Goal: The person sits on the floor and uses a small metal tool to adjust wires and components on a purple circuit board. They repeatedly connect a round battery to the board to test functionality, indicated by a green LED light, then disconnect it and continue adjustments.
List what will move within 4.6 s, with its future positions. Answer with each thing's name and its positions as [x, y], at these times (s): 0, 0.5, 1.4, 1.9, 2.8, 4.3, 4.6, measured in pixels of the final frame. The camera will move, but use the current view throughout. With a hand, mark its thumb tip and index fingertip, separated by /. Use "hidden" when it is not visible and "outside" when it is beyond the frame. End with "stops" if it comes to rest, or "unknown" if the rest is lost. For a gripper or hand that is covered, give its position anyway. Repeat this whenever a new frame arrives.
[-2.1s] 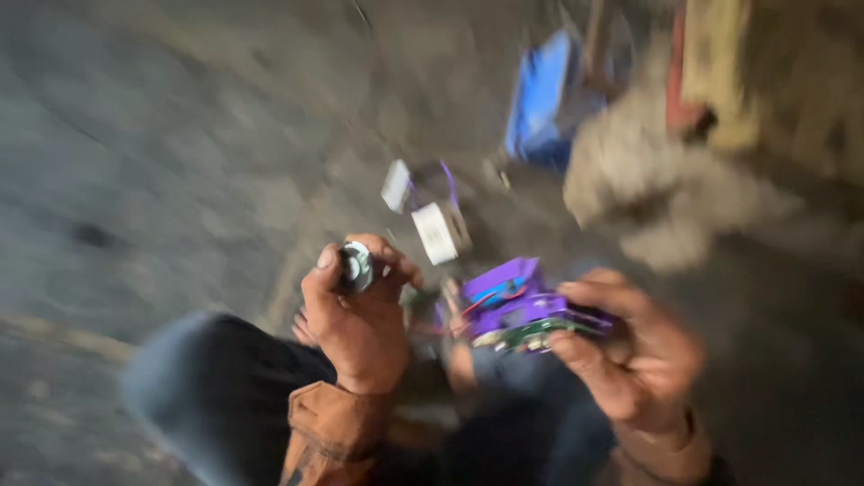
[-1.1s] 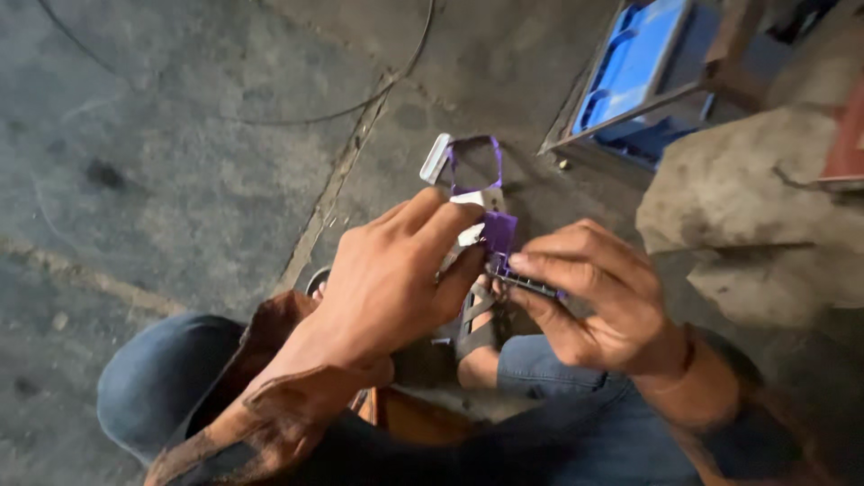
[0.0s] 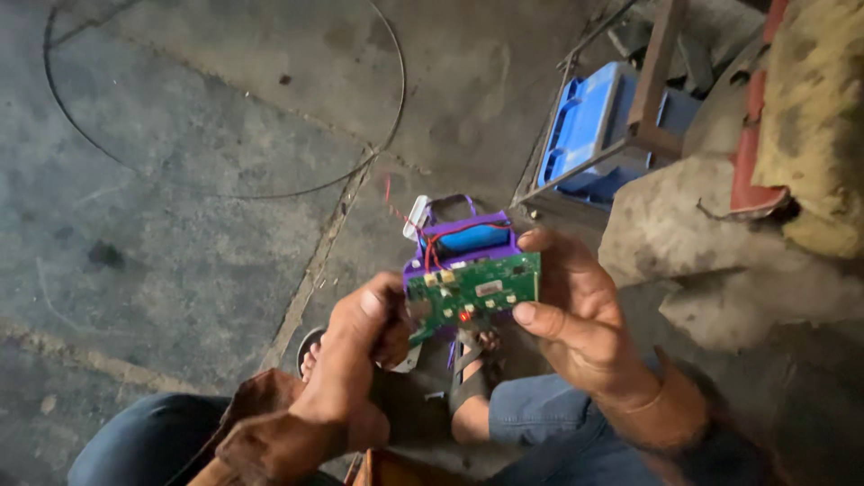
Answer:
green circuit board in purple holder with blue battery: [470, 277] [462, 276] [472, 273] [475, 289] [481, 288] [512, 283] [533, 291]
small round metal speaker: hidden [379, 330] hidden hidden [344, 342] [368, 345] [392, 344]
red and white SIM card: hidden hidden hidden hidden hidden [442, 344] [456, 356]
left hand: [389, 296]/[424, 294] [436, 322]/[425, 298] [406, 305]/[430, 295] [412, 320]/[423, 323] [396, 320]/[388, 313] [424, 341]/[437, 347] [437, 340]/[456, 362]
right hand: [525, 315]/[522, 238] [507, 323]/[519, 266] [523, 313]/[522, 238] [523, 327]/[521, 254] [540, 332]/[550, 268] [547, 309]/[558, 244] [586, 282]/[563, 247]

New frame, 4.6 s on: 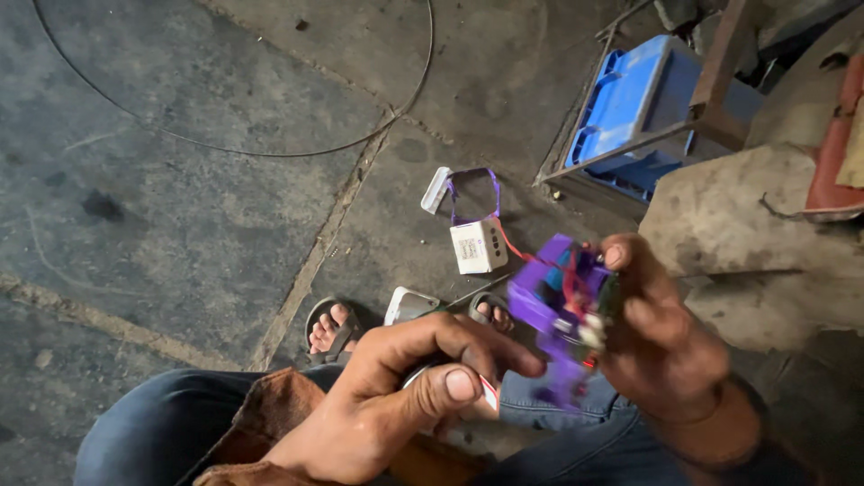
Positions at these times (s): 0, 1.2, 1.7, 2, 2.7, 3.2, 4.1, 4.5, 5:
green circuit board in purple holder with blue battery: [567, 308] [539, 349] [588, 336] [580, 339] [553, 337] [547, 333] [552, 325] [553, 324] [554, 316]
small round metal speaker: [416, 374] [428, 410] [416, 387] [410, 399] [400, 394] [394, 393] [394, 358] [392, 356] [390, 364]
red and white SIM card: [489, 393] [496, 447] [498, 400] [505, 403] [482, 372] [484, 370] [482, 353] [478, 354] [470, 339]
left hand: [469, 377]/[486, 395] [470, 416]/[481, 435] [481, 392]/[478, 403] [489, 409]/[473, 406] [470, 381]/[458, 376] [458, 376]/[448, 377] [459, 364]/[448, 363] [460, 361]/[444, 350] [460, 349]/[456, 346]
right hand: [630, 305]/[603, 261] [569, 309]/[543, 291] [636, 316]/[649, 292] [634, 319]/[647, 298] [608, 350]/[630, 316] [606, 339]/[625, 309] [611, 352]/[631, 317] [608, 349]/[628, 314] [614, 344]/[631, 302]

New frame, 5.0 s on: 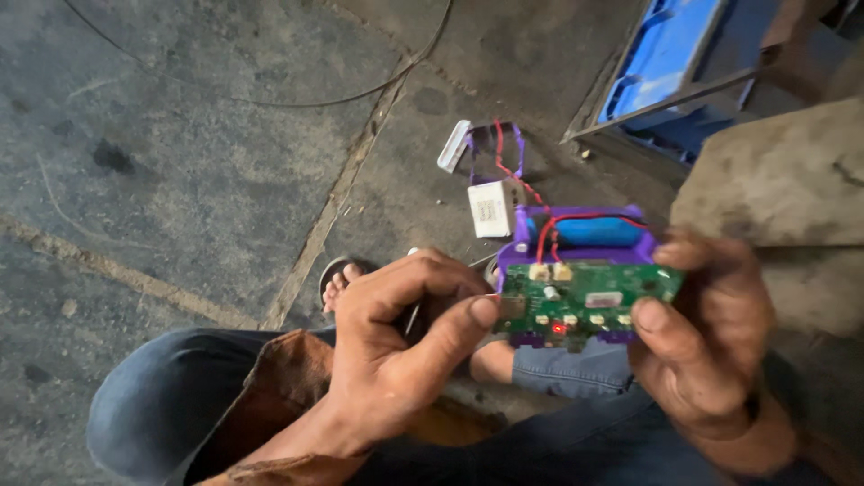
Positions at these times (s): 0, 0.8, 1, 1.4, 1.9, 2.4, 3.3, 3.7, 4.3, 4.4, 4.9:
green circuit board in purple holder with blue battery: [583, 281] [646, 420] [688, 426] [748, 417] outside outside [714, 380] [719, 381] [776, 457] [778, 463] [788, 477]
small round metal speaker: [414, 321] hidden hidden hidden hidden hidden [522, 442] [481, 420] [532, 448] stops
red and white SIM card: [495, 300] hidden hidden hidden hidden outside [652, 437] [619, 439] [675, 481] stops
left hand: [484, 309]/[480, 306] [549, 373]/[545, 387] [552, 387]/[543, 392] [494, 365]/[493, 356] [532, 427]/[521, 405] outside [619, 432]/[598, 433] [600, 442]/[591, 430] [660, 483]/[639, 473] stops
right hand: [646, 312]/[666, 270] [727, 458]/[717, 381] outside/[791, 431] [804, 455]/[826, 392] outside outside [804, 430]/[804, 365] [822, 440]/[830, 387] outside outside outside

